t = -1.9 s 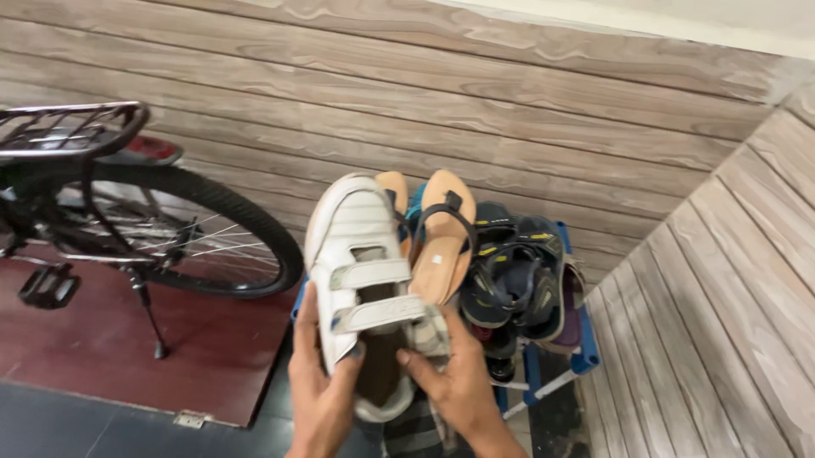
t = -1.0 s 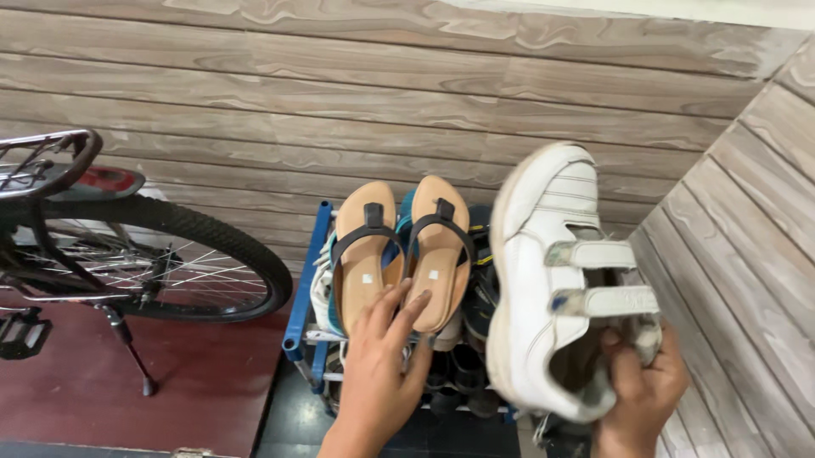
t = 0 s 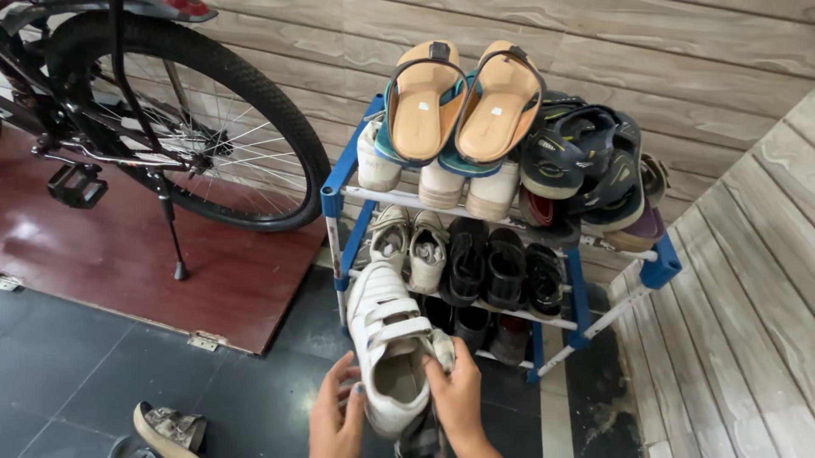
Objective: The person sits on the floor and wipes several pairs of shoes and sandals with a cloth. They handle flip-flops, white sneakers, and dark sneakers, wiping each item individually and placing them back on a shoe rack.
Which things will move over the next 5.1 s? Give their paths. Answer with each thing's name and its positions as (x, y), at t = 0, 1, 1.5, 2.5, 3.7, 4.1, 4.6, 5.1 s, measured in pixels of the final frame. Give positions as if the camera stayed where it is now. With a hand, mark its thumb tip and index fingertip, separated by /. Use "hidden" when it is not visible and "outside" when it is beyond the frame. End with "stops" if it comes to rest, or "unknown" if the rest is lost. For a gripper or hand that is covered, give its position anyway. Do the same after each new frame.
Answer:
white velcro sneaker: (387, 341) (405, 244) (402, 248) (404, 234) stops
white and gray checked cloth: (439, 354) (430, 267) (445, 278) (429, 373) outside outside outside outside
left hand: (359, 388)/(349, 357) (396, 236)/(383, 220) (407, 271)/(382, 243) (425, 413)/(398, 343) outside outside outside outside
right hand: (427, 355)/(432, 342) (422, 240)/(434, 226) (439, 287)/(455, 261) (439, 389)/(428, 352) outside outside outside outside

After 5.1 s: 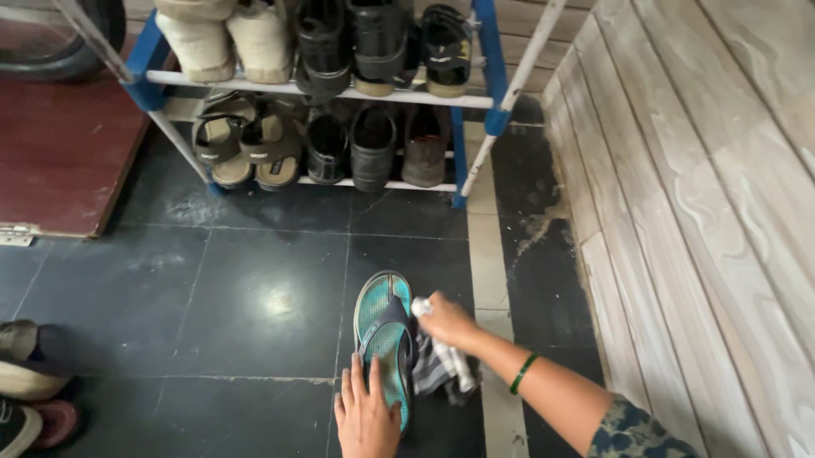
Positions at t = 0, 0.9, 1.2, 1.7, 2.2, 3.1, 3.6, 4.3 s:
white and gray checked cloth: (437, 350) (355, 361) (370, 326) (374, 362) (343, 373) (395, 257) (402, 296) (349, 358)
teal flip-flop: (383, 346) (369, 318) (365, 325) (367, 331) (362, 340) (361, 336) (353, 344) (345, 341)
left hand: (397, 407)/(371, 353) (376, 382)/(327, 335) (368, 393)/(310, 350) (374, 394)/(308, 352) (380, 409)/(332, 373) (370, 396)/(362, 347) (375, 400)/(355, 349) (378, 403)/(314, 370)
right hand: (423, 318)/(433, 304) (366, 357)/(351, 355) (357, 332)/(360, 322) (386, 384)/(385, 380) (360, 383)/(342, 375) (396, 274)/(389, 272) (402, 292)/(399, 282) (357, 383)/(343, 376)

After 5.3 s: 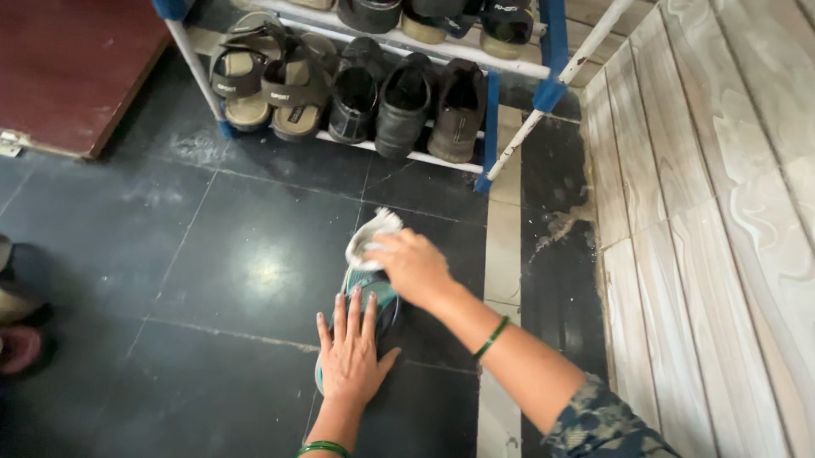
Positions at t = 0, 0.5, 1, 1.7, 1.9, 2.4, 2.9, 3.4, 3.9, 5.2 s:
white and gray checked cloth: (372, 239) (354, 259) (366, 240) (412, 320) (369, 306) (343, 234) (345, 212) (305, 159) (311, 116) (407, 174)
teal flip-flop: (365, 305) (373, 304) (371, 298) (368, 294) (329, 291) (287, 174) (326, 85) (270, 67) (275, 47) (291, 53)
left hand: (396, 354)/(369, 292) (386, 351)/(370, 303) (384, 349)/(371, 302) (386, 361)/(353, 307) (355, 361)/(313, 314) (332, 263)/(254, 205) (336, 199)/(295, 100) (274, 137)/(272, 139) (278, 81)/(284, 83) (387, 171)/(378, 140)
right hand: (388, 265)/(367, 257) (359, 288)/(352, 291) (374, 259)/(358, 256) (412, 311)/(403, 294) (373, 308)/(370, 292) (348, 239)/(343, 221) (329, 174)/(337, 160) (302, 130)/(308, 113) (300, 116)/(324, 97) (408, 187)/(420, 149)

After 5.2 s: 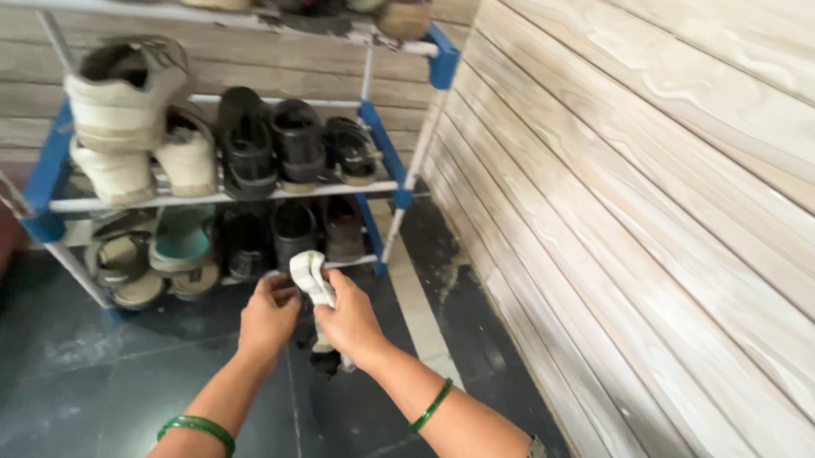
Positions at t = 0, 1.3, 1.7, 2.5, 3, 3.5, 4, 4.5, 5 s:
white and gray checked cloth: (316, 293) (140, 383) outside outside outside (125, 443) outside (165, 428) (193, 396)
left hand: (297, 294)/(281, 273) (150, 422)/(104, 399) outside outside outside outside outside outside outside
right hand: (320, 302)/(318, 271) (149, 410)/(143, 372) outside/(95, 457) outside outside outside/(84, 448) outside/(230, 432) (229, 448)/(192, 430) (222, 418)/(175, 422)

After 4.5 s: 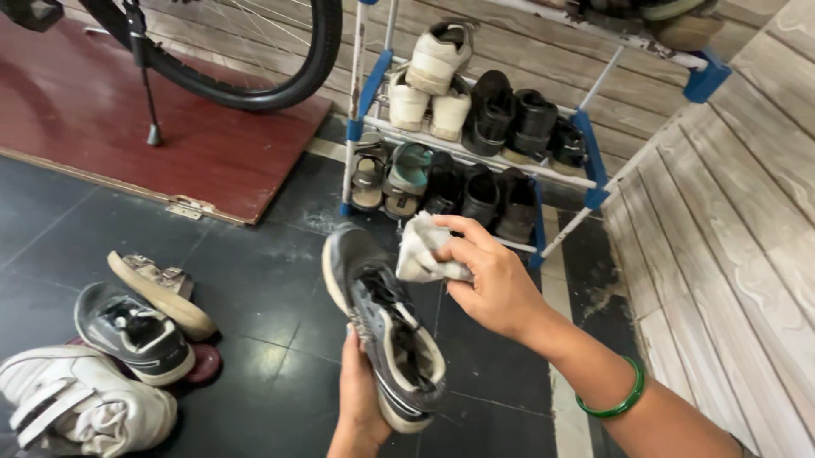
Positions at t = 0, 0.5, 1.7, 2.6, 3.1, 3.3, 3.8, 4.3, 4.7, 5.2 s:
white and gray checked cloth: (427, 252) (431, 250) (399, 270) (424, 295) (440, 266) (439, 307) (472, 266) (445, 296) (455, 255) (437, 286)
dark gray lace-up sneaker: (382, 328) (383, 333) (394, 338) (420, 353) (441, 358) (426, 360) (426, 365) (448, 368) (437, 370) (416, 371)
left hand: (355, 331)/(395, 321) (360, 335)/(378, 318) (364, 337)/(389, 319) (389, 354)/(406, 332) (410, 359)/(430, 337) (396, 357)/(416, 337) (398, 360)/(416, 340) (417, 362)/(434, 343) (425, 372)/(453, 372) (405, 366)/(437, 370)
right hand: (454, 282)/(440, 259) (441, 272)/(417, 261) (416, 291)/(393, 268) (450, 317)/(430, 291) (461, 286)/(441, 259) (466, 320)/(441, 302) (494, 288)/(467, 266) (481, 305)/(456, 290) (482, 280)/(456, 245) (460, 320)/(437, 287)

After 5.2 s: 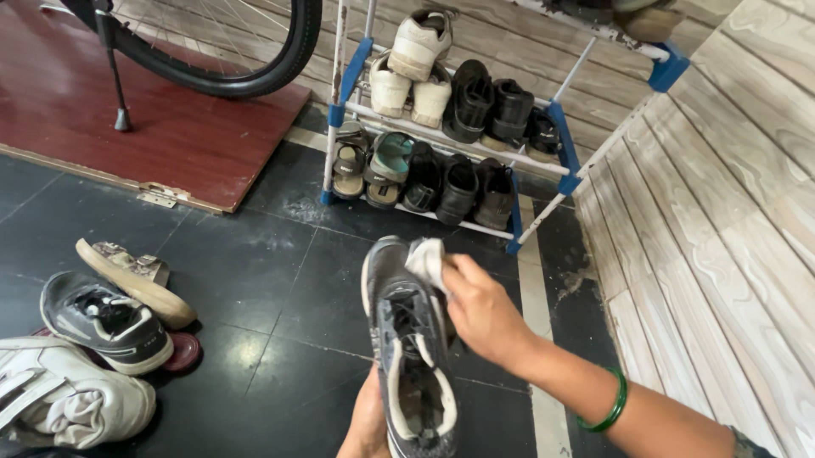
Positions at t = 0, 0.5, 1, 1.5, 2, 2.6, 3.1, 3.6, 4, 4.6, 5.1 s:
white and gray checked cloth: (428, 263) (423, 281) (411, 333) (412, 339) (414, 339) (430, 348) (363, 338) (380, 339) (394, 329) (393, 304) (396, 282)
dark gray lace-up sneaker: (407, 346) (393, 340) (366, 337) (355, 330) (367, 328) (379, 305) (324, 294) (345, 303) (365, 311) (342, 321) (378, 334)
left hand: (395, 343)/(426, 347) (377, 337)/(407, 339) (348, 337)/(381, 332) (329, 333)/(368, 318) (340, 329)/(359, 313) (362, 304)/(353, 286) (306, 304)/(319, 297) (330, 314)/(335, 302) (357, 320)/(358, 308) (307, 329)/(354, 308) (343, 341)/(395, 333)
right hand: (451, 295)/(428, 264) (432, 303)/(432, 284) (432, 352)/(419, 332) (444, 362)/(420, 337) (422, 386)/(400, 377) (446, 377)/(427, 365) (389, 367)/(357, 347) (405, 370)/(365, 344) (430, 357)/(390, 336) (417, 328)/(384, 292) (424, 309)/(390, 272)

